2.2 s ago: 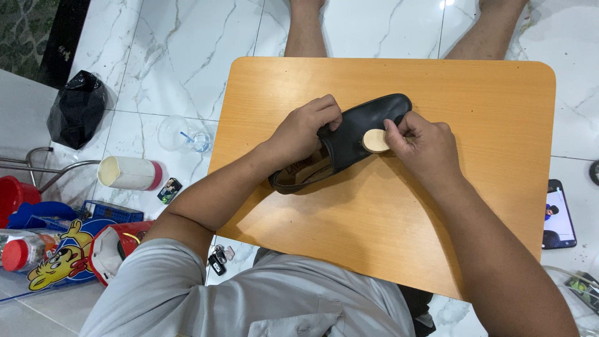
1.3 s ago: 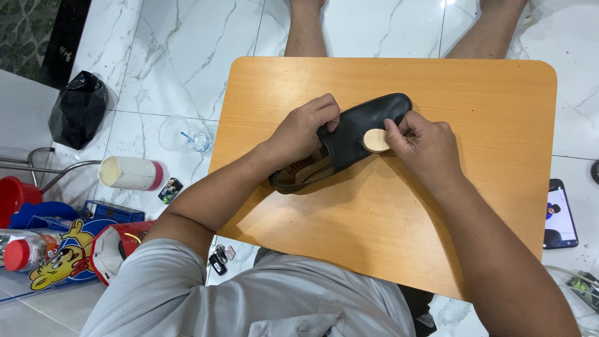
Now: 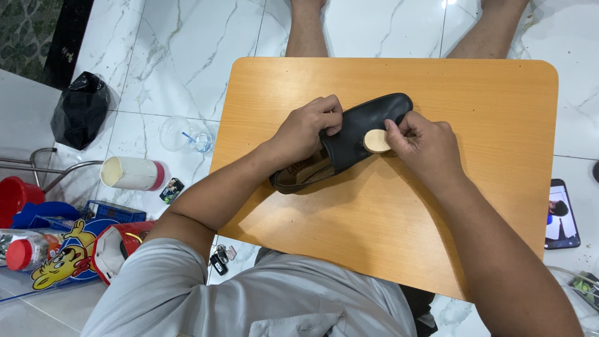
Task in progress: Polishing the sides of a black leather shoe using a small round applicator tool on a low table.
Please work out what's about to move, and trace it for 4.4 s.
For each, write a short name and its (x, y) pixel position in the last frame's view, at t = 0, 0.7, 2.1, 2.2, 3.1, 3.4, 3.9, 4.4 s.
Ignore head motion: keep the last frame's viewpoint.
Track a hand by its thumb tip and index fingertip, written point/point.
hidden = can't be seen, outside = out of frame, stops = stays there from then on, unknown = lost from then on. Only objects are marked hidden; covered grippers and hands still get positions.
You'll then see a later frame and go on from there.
round wooden applicator brush: (377, 140) (377, 140) (375, 147) (403, 117) (385, 136) (358, 162) stops
left hand: (320, 132)/(324, 134) (326, 131)/(324, 132) (317, 132)/(321, 130) (320, 131)/(323, 130) (314, 133)/(325, 127) stops
right hand: (392, 121)/(402, 143) (389, 121)/(402, 142) (383, 132)/(397, 151) (415, 103)/(424, 122) (391, 122)/(402, 136) (359, 149)/(377, 157) stops

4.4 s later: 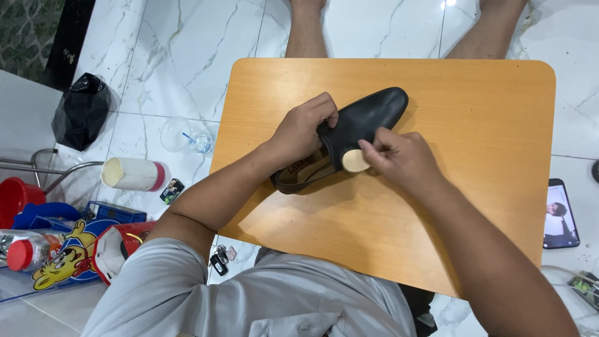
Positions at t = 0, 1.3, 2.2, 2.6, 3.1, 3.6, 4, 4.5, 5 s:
round wooden applicator brush: (356, 161) (361, 153) (368, 142) (391, 117) (390, 119) (386, 123) (408, 107) stops
right hand: (358, 148)/(377, 159) (362, 141)/(378, 155) (374, 131)/(390, 143) (405, 104)/(414, 123) (406, 105)/(414, 125) (398, 110)/(407, 128) (425, 92)/(430, 117) stops

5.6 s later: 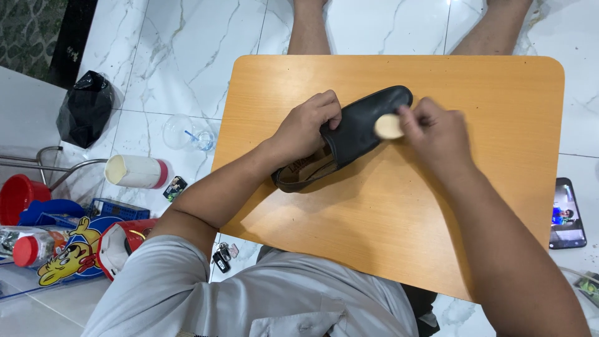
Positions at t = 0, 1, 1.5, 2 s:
round wooden applicator brush: (389, 127) (369, 145) stops
right hand: (397, 112)/(410, 130) (373, 133)/(390, 147) stops

